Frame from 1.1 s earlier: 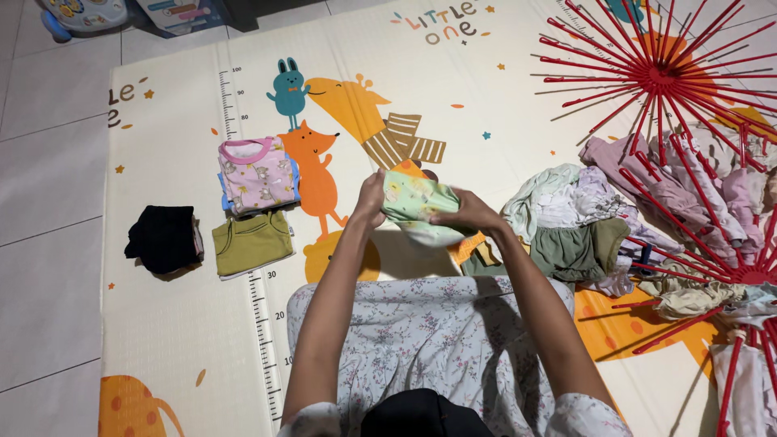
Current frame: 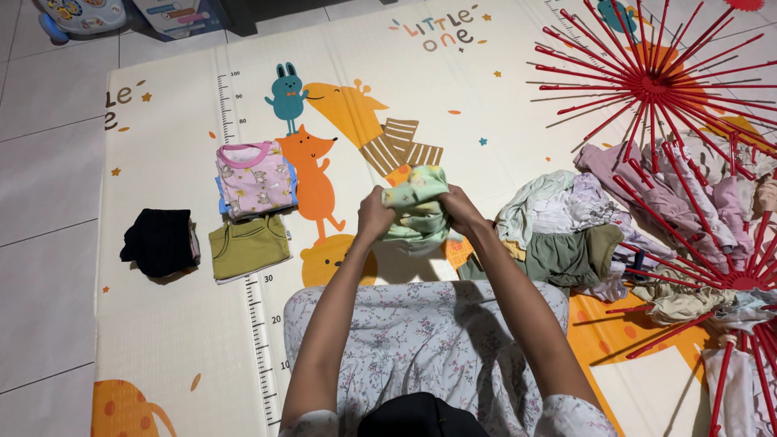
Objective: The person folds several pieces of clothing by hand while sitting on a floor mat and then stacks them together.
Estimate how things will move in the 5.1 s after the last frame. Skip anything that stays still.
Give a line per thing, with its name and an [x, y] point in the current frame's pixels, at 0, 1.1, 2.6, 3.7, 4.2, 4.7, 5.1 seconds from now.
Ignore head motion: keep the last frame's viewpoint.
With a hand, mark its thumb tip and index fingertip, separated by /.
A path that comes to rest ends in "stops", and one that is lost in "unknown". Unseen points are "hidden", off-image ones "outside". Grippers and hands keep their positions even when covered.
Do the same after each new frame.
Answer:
light green baby shirt with yellow trim: [416, 206] [429, 229] [431, 202] [423, 213] [425, 216] [442, 209] [433, 206]
left hand: [390, 208]/[386, 194] [416, 202]/[430, 202] [369, 191]/[390, 187] [400, 208]/[416, 200] [400, 217]/[391, 220] [425, 188]/[427, 199] [398, 177]/[412, 181]
right hand: [430, 193]/[421, 190] [433, 201]/[426, 200] [512, 146]/[519, 157] [455, 175]/[437, 182] [478, 161]/[460, 167] [448, 187]/[444, 177] [447, 185]/[447, 177]

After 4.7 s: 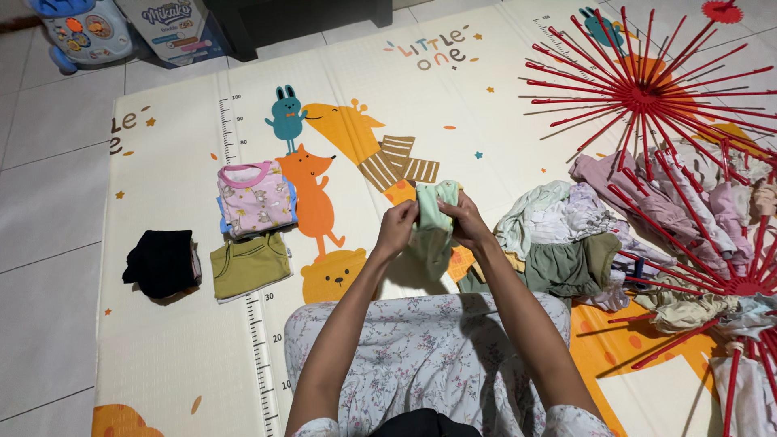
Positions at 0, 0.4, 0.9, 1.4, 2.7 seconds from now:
light green baby shirt with yellow trim: [435, 222] [426, 220] [415, 213] [409, 229] [396, 213]
left hand: [417, 203]/[420, 213] [391, 193]/[405, 196] [382, 180]/[370, 162] [409, 196]/[413, 183] [370, 163]/[362, 163]
right hand: [439, 201]/[436, 191] [438, 199]/[439, 192] [449, 203]/[433, 188] [441, 215]/[439, 201] [450, 182]/[450, 185]

